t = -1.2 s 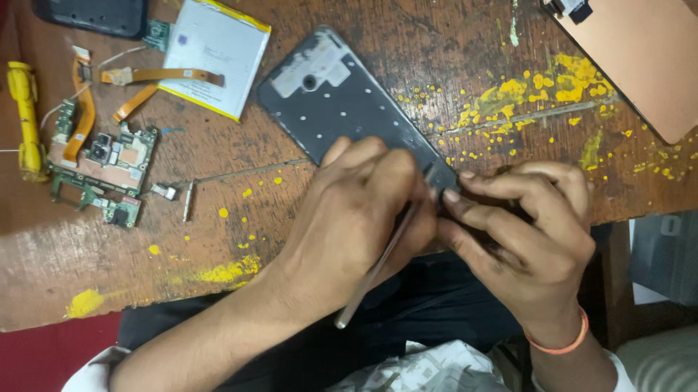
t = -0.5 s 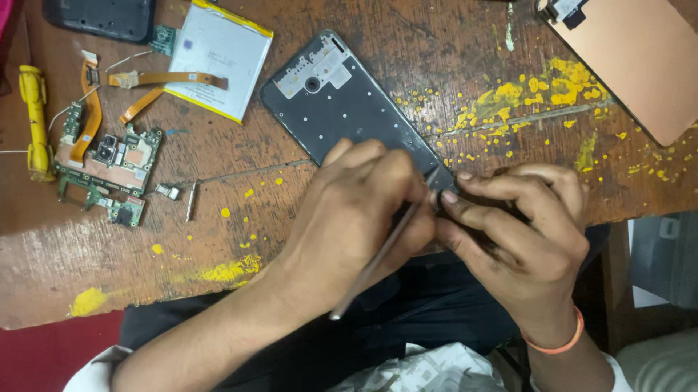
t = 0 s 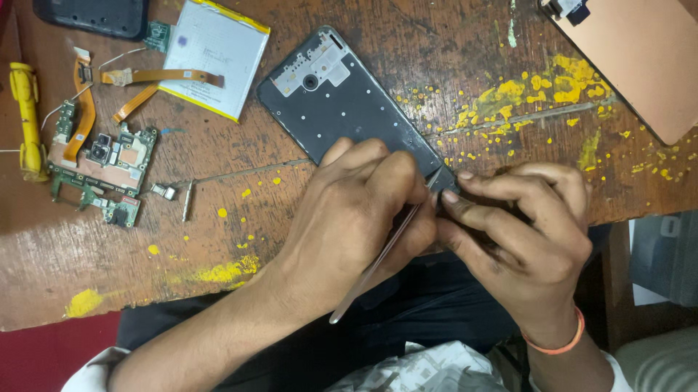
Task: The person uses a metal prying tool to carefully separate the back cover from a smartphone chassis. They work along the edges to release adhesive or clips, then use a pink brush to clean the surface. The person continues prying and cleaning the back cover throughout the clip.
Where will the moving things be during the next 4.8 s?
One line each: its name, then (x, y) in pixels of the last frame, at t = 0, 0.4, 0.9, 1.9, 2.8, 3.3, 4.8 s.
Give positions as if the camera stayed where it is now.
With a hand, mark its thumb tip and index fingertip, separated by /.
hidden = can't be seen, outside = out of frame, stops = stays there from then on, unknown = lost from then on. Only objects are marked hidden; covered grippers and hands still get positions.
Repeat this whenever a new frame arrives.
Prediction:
black smartphone chassis: (360, 133) (360, 132) (359, 133) (362, 133) (360, 133) (363, 133) (409, 146)
metal tweezers: (386, 248) (387, 248) (385, 247) (387, 244) (388, 251) (390, 247) (300, 255)
left hand: (438, 223)/(413, 209) (437, 222)/(413, 209) (433, 214)/(413, 204) (429, 217)/(413, 202) (441, 228)/(413, 211) (435, 219)/(413, 205) (305, 260)/(325, 230)
right hand: (434, 219)/(451, 198) (431, 219)/(453, 199) (432, 221)/(453, 199) (432, 221)/(453, 199) (434, 222)/(452, 200) (436, 221)/(454, 200) (429, 130)/(474, 51)

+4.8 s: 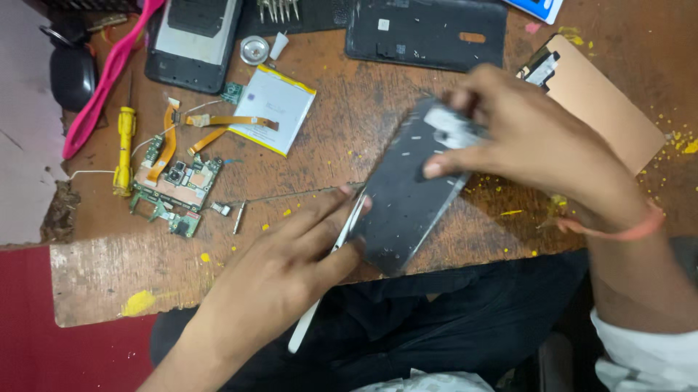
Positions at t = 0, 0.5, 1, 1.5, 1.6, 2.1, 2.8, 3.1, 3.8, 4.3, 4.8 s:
black smartphone chassis: (417, 187) (486, 172) (486, 199) (481, 223) (485, 220) (481, 219) (477, 224) (484, 226) stops
metal tweezers: (330, 261) (367, 180) (378, 190) (336, 233) (353, 249) (372, 260) (359, 252) (370, 259) (367, 261) (373, 264) (393, 280)
left hand: (334, 266)/(352, 243) (398, 194)/(393, 119) (393, 192)/(409, 139) (370, 213)/(377, 177) (379, 235)/(376, 211) (400, 243)/(389, 228) (398, 233)/(385, 220) (400, 246)/(389, 232) (400, 240)/(385, 227) (402, 247)/(389, 233) (417, 267)/(404, 249)
right hand: (433, 175)/(466, 119) (509, 218)/(559, 185) (496, 237)/(483, 186) (494, 233)/(440, 157) (494, 228)/(437, 148) (496, 230)/(452, 124) (490, 238)/(442, 154) (498, 239)/(442, 167) (493, 239)/(442, 160) stops

